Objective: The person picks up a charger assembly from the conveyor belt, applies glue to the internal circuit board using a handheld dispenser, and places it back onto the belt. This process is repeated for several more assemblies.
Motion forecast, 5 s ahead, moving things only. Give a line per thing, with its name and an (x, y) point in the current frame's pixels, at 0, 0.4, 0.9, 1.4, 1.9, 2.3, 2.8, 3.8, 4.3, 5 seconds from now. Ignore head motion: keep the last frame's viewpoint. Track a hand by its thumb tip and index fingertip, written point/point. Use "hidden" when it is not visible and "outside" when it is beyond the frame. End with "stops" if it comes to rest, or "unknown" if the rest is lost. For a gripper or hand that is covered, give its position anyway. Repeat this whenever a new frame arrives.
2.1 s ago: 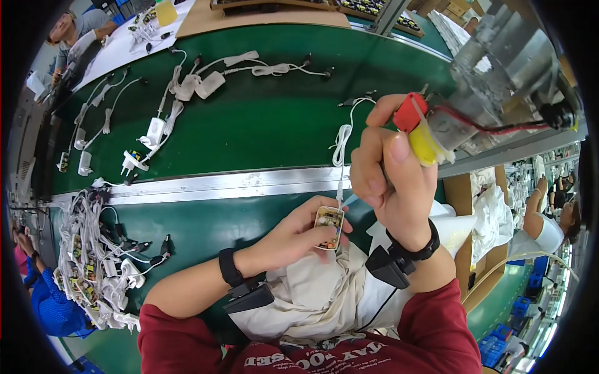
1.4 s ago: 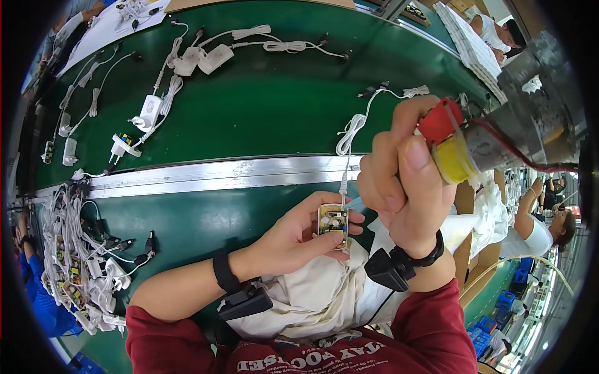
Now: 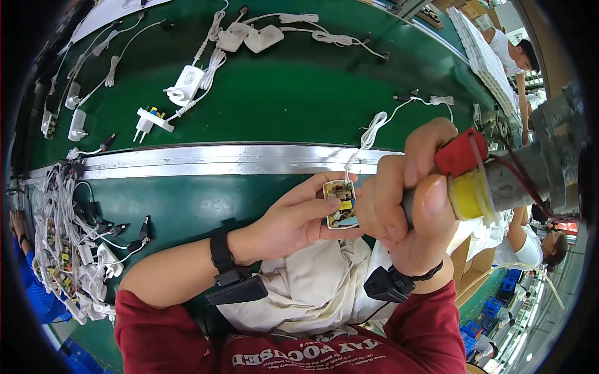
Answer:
handheld glue dispenser: (491, 187) (498, 172) (458, 157) (436, 144) (474, 140) (483, 147) (484, 162) (459, 172) (427, 139) (376, 115)
white charger assembly with cable: (341, 205) (334, 200) (340, 149) (344, 99) (344, 99) (344, 99) (344, 99) (344, 99) hidden hidden
white charger assembly with cable: (264, 38) (264, 38) (264, 38) (239, 30) (322, 218) (314, 220) (286, 199) (261, 204) (169, 133) hidden
bunch of white chargers: (136, 106) (136, 106) (136, 106) (136, 106) (136, 106) (136, 106) (136, 106) (136, 106) (136, 106) (178, 83)
left hand: (336, 200)/(354, 177) (334, 197)/(351, 174) (340, 94)/(339, 85) (248, 50)/(248, 46) (329, 224)/(343, 195) (326, 230)/(343, 196) (303, 199)/(322, 173) (289, 187)/(321, 176) (320, 140)/(332, 107) (241, 100)/(248, 75)
right hand: (446, 180)/(404, 145) (449, 167)/(396, 130) (396, 145)/(366, 128) (369, 132)/(347, 120) (413, 118)/(388, 114) (420, 123)/(390, 121) (409, 147)/(376, 126) (354, 164)/(321, 162) (338, 132)/(315, 114) (285, 112)/(277, 107)

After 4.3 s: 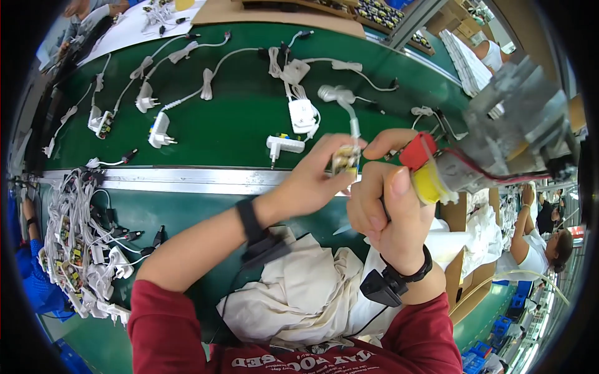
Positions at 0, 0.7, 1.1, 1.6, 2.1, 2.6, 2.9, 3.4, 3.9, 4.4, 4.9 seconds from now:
handheld glue dispenser: (451, 171) (416, 154) (416, 151) (418, 150) (443, 147) (446, 156) (444, 172) (442, 171) (420, 185) (410, 171) (380, 164)
white charger assembly with cable: (295, 71) (295, 71) (309, 63) (330, 148) (317, 236) (309, 235) (297, 220) (290, 218) (281, 223) (327, 134) hidden
bunch of white chargers: (239, 123) (247, 111) (205, 111) stops
left hand: (354, 171)/(364, 142) (277, 130)/(285, 107) (324, 78)/(322, 62) (322, 124)/(333, 139) (324, 242)/(337, 221) (318, 245)/(333, 216) (308, 226)/(321, 202) (302, 217)/(318, 196) (288, 202)/(322, 200) (354, 164)/(368, 138) (385, 139)/(382, 133)
right hand: (403, 168)/(371, 152) (358, 150)/(342, 144) (357, 152)/(343, 148) (362, 146)/(349, 142) (364, 142)/(366, 138) (374, 147)/(364, 145) (374, 167)/(355, 155) (359, 170)/(347, 157) (334, 183)/(325, 159) (335, 170)/(316, 150) (308, 160)/(300, 151)

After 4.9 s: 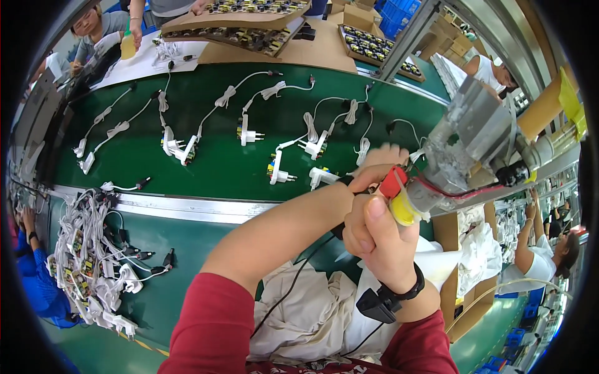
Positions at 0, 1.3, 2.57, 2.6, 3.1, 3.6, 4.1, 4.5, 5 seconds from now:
handheld glue dispenser: (422, 194) (456, 200) (454, 346) (445, 353) outside (439, 272) (455, 217) (441, 174) (399, 163)
bunch of white chargers: (292, 155) (283, 140) (69, 309) (62, 314) (64, 286) (83, 261) stops
white charger assembly with cable: (171, 143) (171, 143) (171, 143) (171, 143) (171, 143) (171, 143) (312, 177) (326, 232) (327, 230)
left hand: (402, 170)/(398, 164) (308, 92)/(267, 80) unknown
right hand: (375, 193)/(357, 185) (409, 201)/(390, 191) (379, 351)/(359, 337) (371, 358)/(353, 343) outside/(310, 358) (373, 276)/(354, 267) (404, 220)/(386, 215) (390, 173)/(381, 169) (356, 165)/(356, 163)

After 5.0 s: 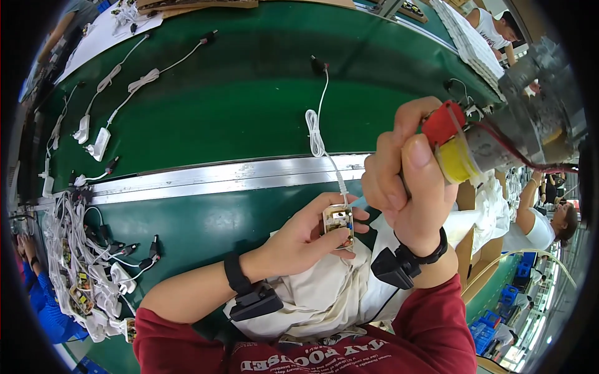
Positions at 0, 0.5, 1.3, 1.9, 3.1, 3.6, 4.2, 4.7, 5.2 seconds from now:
handheld glue dispenser: (481, 150) (480, 160) (452, 191) (443, 210) (549, 238) (520, 188) (499, 188) (487, 229) (464, 248)
white charger assembly with cable: (338, 225) (335, 222) (323, 214) (324, 221) (380, 142) stops
white charger assembly with cable: (99, 144) (99, 144) (99, 144) (99, 144) (206, 147) (350, 251) (340, 244) (324, 231) (329, 235)
left hand: (345, 232)/(356, 200) (344, 230)/(354, 200) (322, 211)/(335, 186) (321, 220)/(337, 194) (203, 153)/(212, 143) (362, 265)/(371, 229) (349, 255)/(359, 221) (325, 237)/(337, 208) (315, 235)/(339, 212)
right hand: (403, 143)/(396, 133) (400, 149)/(392, 141) (384, 194)/(370, 170) (380, 201)/(349, 156) (522, 264)/(488, 227) (472, 187)/(447, 168) (452, 176)/(422, 160) (419, 251)/(391, 208) (396, 268)/(376, 221)

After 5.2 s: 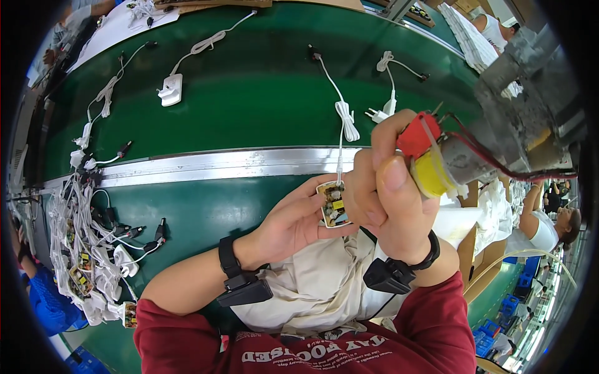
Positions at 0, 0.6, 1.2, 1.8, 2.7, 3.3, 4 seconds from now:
handheld glue dispenser: (457, 162) (506, 157) (524, 163) (569, 231) (546, 204) (518, 193) (506, 80)
white charger assembly with cable: (336, 204) (343, 181) (359, 77) stops
white charger assembly with cable: (171, 90) (171, 90) (171, 90) (171, 90) (171, 90) (188, 88) (345, 189)
left hand: (323, 193)/(346, 178) (340, 175)/(355, 152) (376, 291)/(389, 282) (444, 313)/(449, 297) (413, 315)/(407, 303) (253, 86)/(231, 74) (334, 194)/(342, 164)
right hand: (399, 168)/(379, 151) (473, 146)/(416, 117) (514, 180)/(489, 164) (563, 282)/(543, 253) (523, 245)/(486, 212) (410, 182)/(366, 154) (430, 65)/(413, 54)

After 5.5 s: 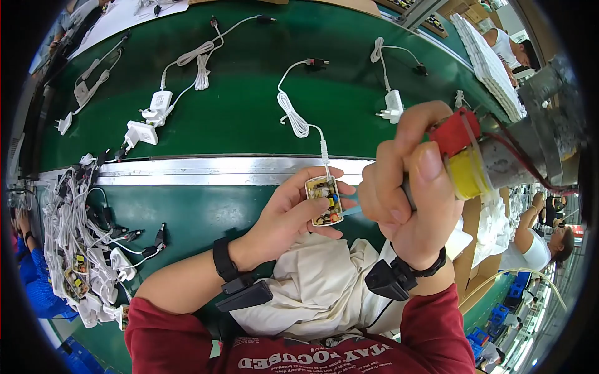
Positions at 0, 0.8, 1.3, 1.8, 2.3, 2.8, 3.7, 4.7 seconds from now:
handheld glue dispenser: (491, 164) (495, 180) (561, 232) (553, 199) (557, 195) (527, 150) (512, 162) (494, 201)
white charger assembly with cable: (324, 200) (331, 207) (344, 112) (398, 117) stops
white charger assembly with cable: (140, 134) (140, 134) (140, 134) (165, 165) (355, 176) (358, 226) (335, 207) (327, 217)
left hand: (325, 200)/(339, 172) (325, 199)/(345, 177) (336, 134)/(347, 104) (168, 167)/(158, 133) (339, 135)/(319, 123) (360, 226)/(364, 192) (339, 210)/(349, 183) (317, 203)/(341, 183)
right hand: (431, 143)/(403, 141) (432, 161)/(386, 136) (528, 230)/(449, 171) (527, 194)/(482, 164) (536, 183)/(500, 161) (472, 129)/(452, 121) (468, 140)/(425, 130) (426, 204)/(390, 167)

